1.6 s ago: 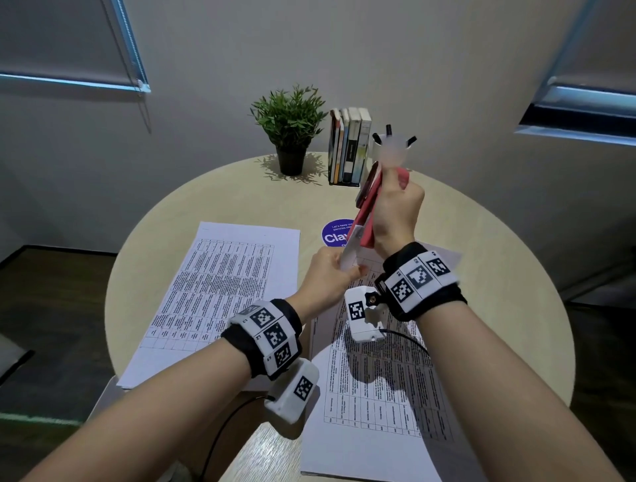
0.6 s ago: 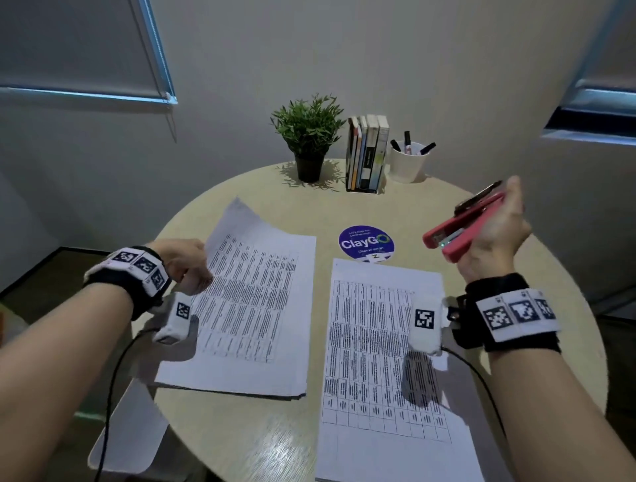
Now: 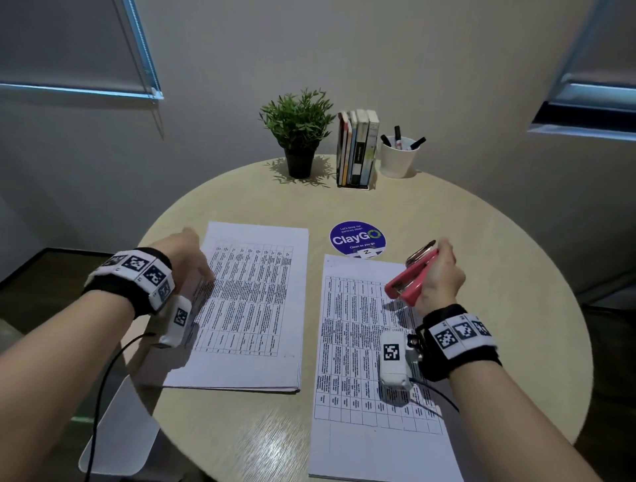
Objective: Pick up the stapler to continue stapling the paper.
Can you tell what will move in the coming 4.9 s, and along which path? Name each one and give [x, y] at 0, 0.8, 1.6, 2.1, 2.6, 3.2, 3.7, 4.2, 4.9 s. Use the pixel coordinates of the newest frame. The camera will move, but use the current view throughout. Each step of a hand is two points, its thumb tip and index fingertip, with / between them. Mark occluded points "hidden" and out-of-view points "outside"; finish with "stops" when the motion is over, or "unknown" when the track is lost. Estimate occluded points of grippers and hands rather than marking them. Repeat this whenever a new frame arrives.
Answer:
red stapler: [413, 275] [409, 289] [409, 290] [428, 237] [393, 215] [381, 213] [386, 213] [454, 190] [414, 271]
set of printed sheets: [376, 353] [376, 353] [376, 356] [377, 355] [378, 351] [387, 356] [388, 360] [312, 292] [241, 298]
left hand: [212, 274]/[188, 252] [336, 286]/[331, 252] [350, 269]/[338, 270] [341, 279]/[345, 282] [355, 266]/[352, 276] [369, 267]/[365, 281] [372, 279]/[375, 281] [280, 261]/[274, 255] [205, 269]/[201, 264]
right hand: [439, 238]/[425, 254] [432, 255]/[415, 270] [432, 255]/[412, 270] [458, 202]/[439, 216] [403, 170]/[391, 197] [397, 163]/[381, 191] [402, 158]/[383, 194] [493, 142]/[470, 160] [437, 235]/[422, 252]

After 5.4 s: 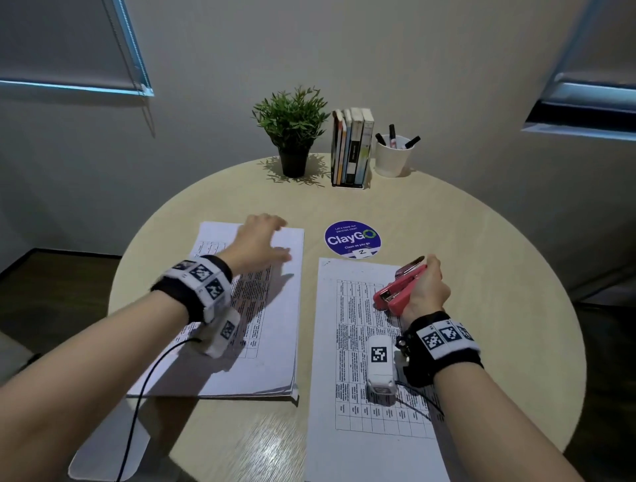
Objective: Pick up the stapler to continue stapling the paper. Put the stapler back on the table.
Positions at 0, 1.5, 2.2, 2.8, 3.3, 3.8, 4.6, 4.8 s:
red stapler: [401, 287] [421, 244] [373, 222] [373, 224] [401, 215] [434, 257] [350, 274] [334, 270]
set of printed sheets: [370, 360] [375, 358] [384, 362] [385, 365] [374, 359] [237, 293] [242, 305] [242, 305]
left hand: [291, 254]/[283, 222] [338, 283]/[337, 285] [356, 281]/[348, 284] [360, 284]/[355, 289] [339, 314]/[337, 309] [199, 249]/[201, 246] [226, 248]/[208, 215] [279, 268]/[271, 230]
right hand: [427, 252]/[408, 270] [456, 210]/[433, 226] [389, 175]/[379, 203] [390, 177]/[374, 205] [424, 172]/[406, 190] [464, 227]/[444, 237] [337, 263]/[336, 263] [321, 258]/[326, 260]

